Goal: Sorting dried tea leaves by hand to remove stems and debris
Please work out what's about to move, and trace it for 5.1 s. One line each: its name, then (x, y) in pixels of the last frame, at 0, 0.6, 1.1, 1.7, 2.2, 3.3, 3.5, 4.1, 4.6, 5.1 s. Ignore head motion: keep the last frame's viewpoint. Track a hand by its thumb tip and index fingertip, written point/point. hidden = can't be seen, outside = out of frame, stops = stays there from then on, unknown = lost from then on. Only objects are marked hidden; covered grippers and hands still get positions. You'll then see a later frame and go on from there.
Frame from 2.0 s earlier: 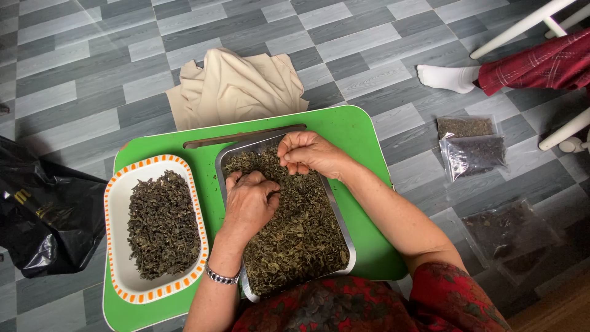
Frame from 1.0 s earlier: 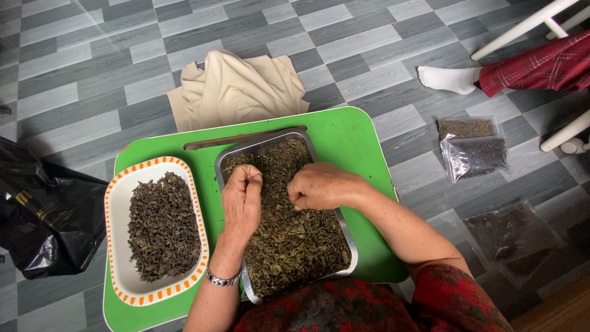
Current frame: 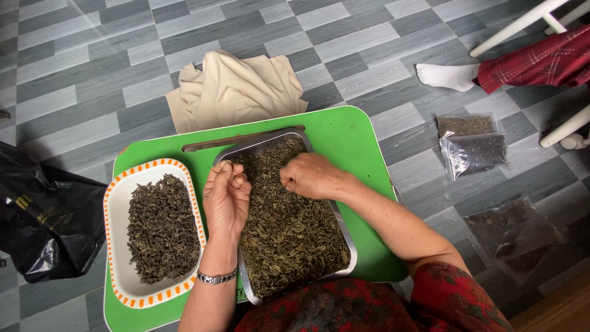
left hand: (225, 166)/(225, 163) (236, 168)/(235, 161) (236, 169)/(237, 159) (241, 172)/(244, 158) (241, 169)/(244, 156) (271, 181)/(273, 177) (275, 195)/(274, 189) (276, 195)/(276, 189) (274, 188)/(275, 186) (257, 171)/(264, 174)
right hand: (289, 185)/(284, 186) (283, 193)/(282, 193) (280, 172)/(278, 179) (285, 170)/(280, 173) (280, 179)/(272, 182) (288, 154)/(287, 155) (287, 161)/(284, 163) (288, 186)/(285, 184) (279, 159)/(282, 163) (278, 153)/(280, 157)

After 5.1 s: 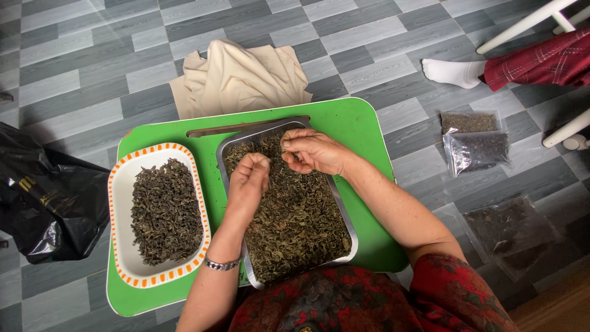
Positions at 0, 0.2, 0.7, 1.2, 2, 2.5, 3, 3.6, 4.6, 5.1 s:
left hand: (263, 161)/(270, 165) (259, 162)/(265, 158) (272, 162)/(279, 172) (254, 159)/(262, 159) (234, 157)/(242, 155) (238, 159)/(242, 156) (239, 162)/(244, 153) (242, 161)/(247, 154) (250, 164)/(250, 153) (244, 161)/(244, 152)
right hand: (285, 143)/(286, 148) (284, 144)/(285, 150) (278, 153)/(278, 159) (298, 159)/(287, 159) (294, 164)/(288, 169) (292, 181)/(288, 183) (282, 154)/(282, 157) (283, 142)/(281, 152) (300, 182)/(297, 183) (290, 166)/(285, 165)

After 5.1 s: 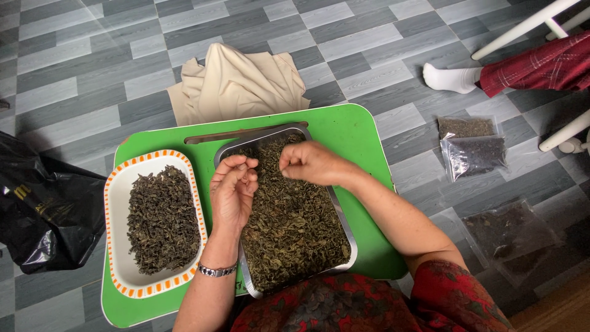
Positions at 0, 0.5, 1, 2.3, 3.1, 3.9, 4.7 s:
left hand: (241, 168)/(241, 158) (264, 170)/(262, 162) (269, 172)/(268, 166) (265, 170)/(265, 163) (239, 161)/(250, 155) (231, 159)/(242, 153) (234, 160)/(245, 154)
right hand: (287, 172)/(282, 171) (298, 181)/(292, 182) (305, 182)/(301, 183) (281, 156)/(279, 165) (302, 179)/(296, 181) (294, 147)/(292, 143) (307, 177)/(306, 183)

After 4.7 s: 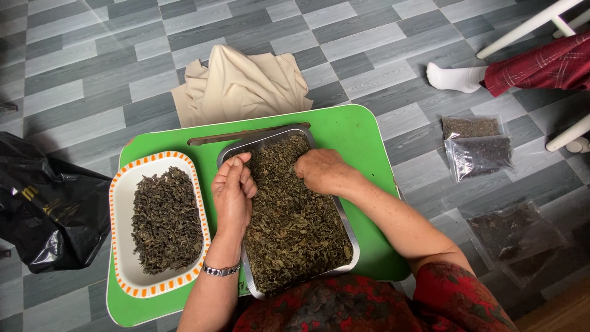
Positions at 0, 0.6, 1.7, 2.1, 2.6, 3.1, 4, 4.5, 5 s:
right hand: (309, 178)/(308, 184) (291, 170)/(287, 169) (286, 160)/(279, 152) (277, 168)/(269, 168) (285, 165)/(280, 168) (278, 172)/(273, 174) (274, 177)/(269, 176) (277, 171)/(272, 171) (271, 177)/(267, 179)

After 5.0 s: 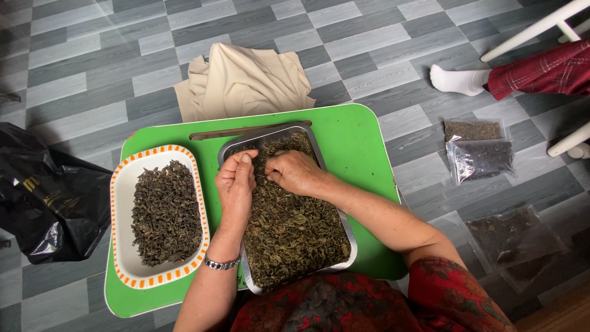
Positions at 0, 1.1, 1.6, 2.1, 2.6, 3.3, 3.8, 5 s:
left hand: (245, 156)/(255, 152) (257, 160)/(264, 157) (256, 168)/(262, 162) (260, 171)/(263, 164) (261, 170)/(263, 164) (262, 170)/(263, 164) (265, 173)/(265, 166) (280, 170)/(282, 179)
right hand: (273, 174)/(269, 176) (280, 145)/(276, 157) (284, 155)/(275, 151) (286, 171)/(269, 166) (284, 168)/(275, 168) (284, 143)/(280, 157) (283, 169)/(278, 170) (289, 141)/(284, 146)

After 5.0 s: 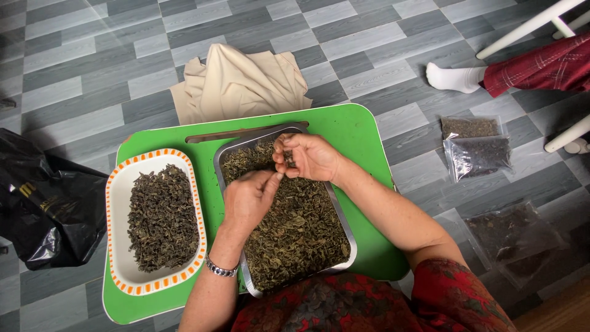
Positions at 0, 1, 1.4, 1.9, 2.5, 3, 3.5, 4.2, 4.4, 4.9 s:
left hand: (276, 172)/(278, 181) (255, 166)/(261, 163) (256, 167)/(261, 161) (255, 166)/(261, 163) (256, 166)/(262, 163) (254, 164)/(258, 160) (254, 166)/(259, 161) (254, 164)/(260, 160) (256, 166)/(263, 163) (264, 170)/(266, 165)
right hand: (284, 142)/(279, 147) (289, 158)/(281, 158) (276, 167)/(273, 166) (280, 158)/(276, 161) (285, 131)/(283, 150) (276, 170)/(269, 164) (276, 162)/(268, 163) (281, 145)/(274, 151) (288, 136)/(282, 147) (289, 174)/(284, 182)

